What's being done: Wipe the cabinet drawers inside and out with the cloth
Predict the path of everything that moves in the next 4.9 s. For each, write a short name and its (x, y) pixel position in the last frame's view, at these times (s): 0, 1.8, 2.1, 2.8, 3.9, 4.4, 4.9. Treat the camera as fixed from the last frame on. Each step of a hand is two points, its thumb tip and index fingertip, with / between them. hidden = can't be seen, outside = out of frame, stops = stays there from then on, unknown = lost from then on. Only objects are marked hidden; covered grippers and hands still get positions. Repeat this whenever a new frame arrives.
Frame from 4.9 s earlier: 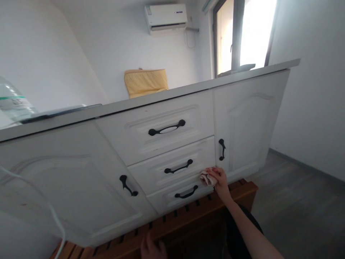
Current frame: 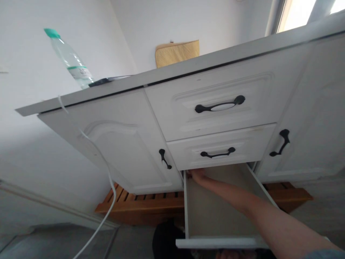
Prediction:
white cloth with red pattern: hidden (225, 180) (242, 223) (192, 208) (176, 238) (252, 240) outside
white drawer with black handle: hidden (240, 245) (243, 245) (236, 245) (227, 247) (235, 244) (225, 209)

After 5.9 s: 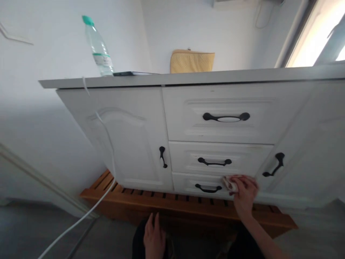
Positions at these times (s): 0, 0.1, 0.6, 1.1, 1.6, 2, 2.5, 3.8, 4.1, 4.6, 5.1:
white cloth with red pattern: (231, 184) (213, 182) (173, 178) (217, 182) (229, 195) (200, 223) (177, 179) (193, 198) (224, 203) (233, 217) (222, 242)
left hand: (158, 228)/(159, 214) (150, 232)/(149, 220) (151, 229)/(151, 223) (152, 229)/(153, 225) (150, 231)/(148, 224) (147, 231)/(142, 226) (149, 229)/(145, 222) (154, 226)/(150, 220) (153, 228)/(149, 221) unknown
right hand: (237, 187)/(230, 177) (221, 185)/(215, 177) (168, 186)/(161, 181) (216, 189)/(204, 184) (237, 202)/(228, 191) (212, 221)/(201, 210) (180, 181)/(174, 176) (193, 200)/(189, 198) (222, 204)/(218, 204) (233, 221)/(230, 212) outside/(223, 235)

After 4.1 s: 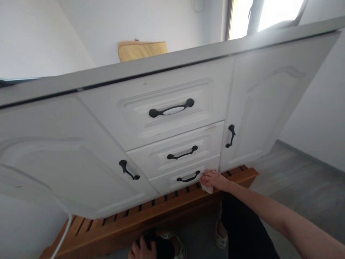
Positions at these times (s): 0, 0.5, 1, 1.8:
white cloth with red pattern: (207, 182) (215, 191) (209, 219) (205, 219)
right hand: (206, 184)/(203, 186) (216, 195)/(212, 188) (216, 232)/(209, 213) (213, 211)/(215, 196)

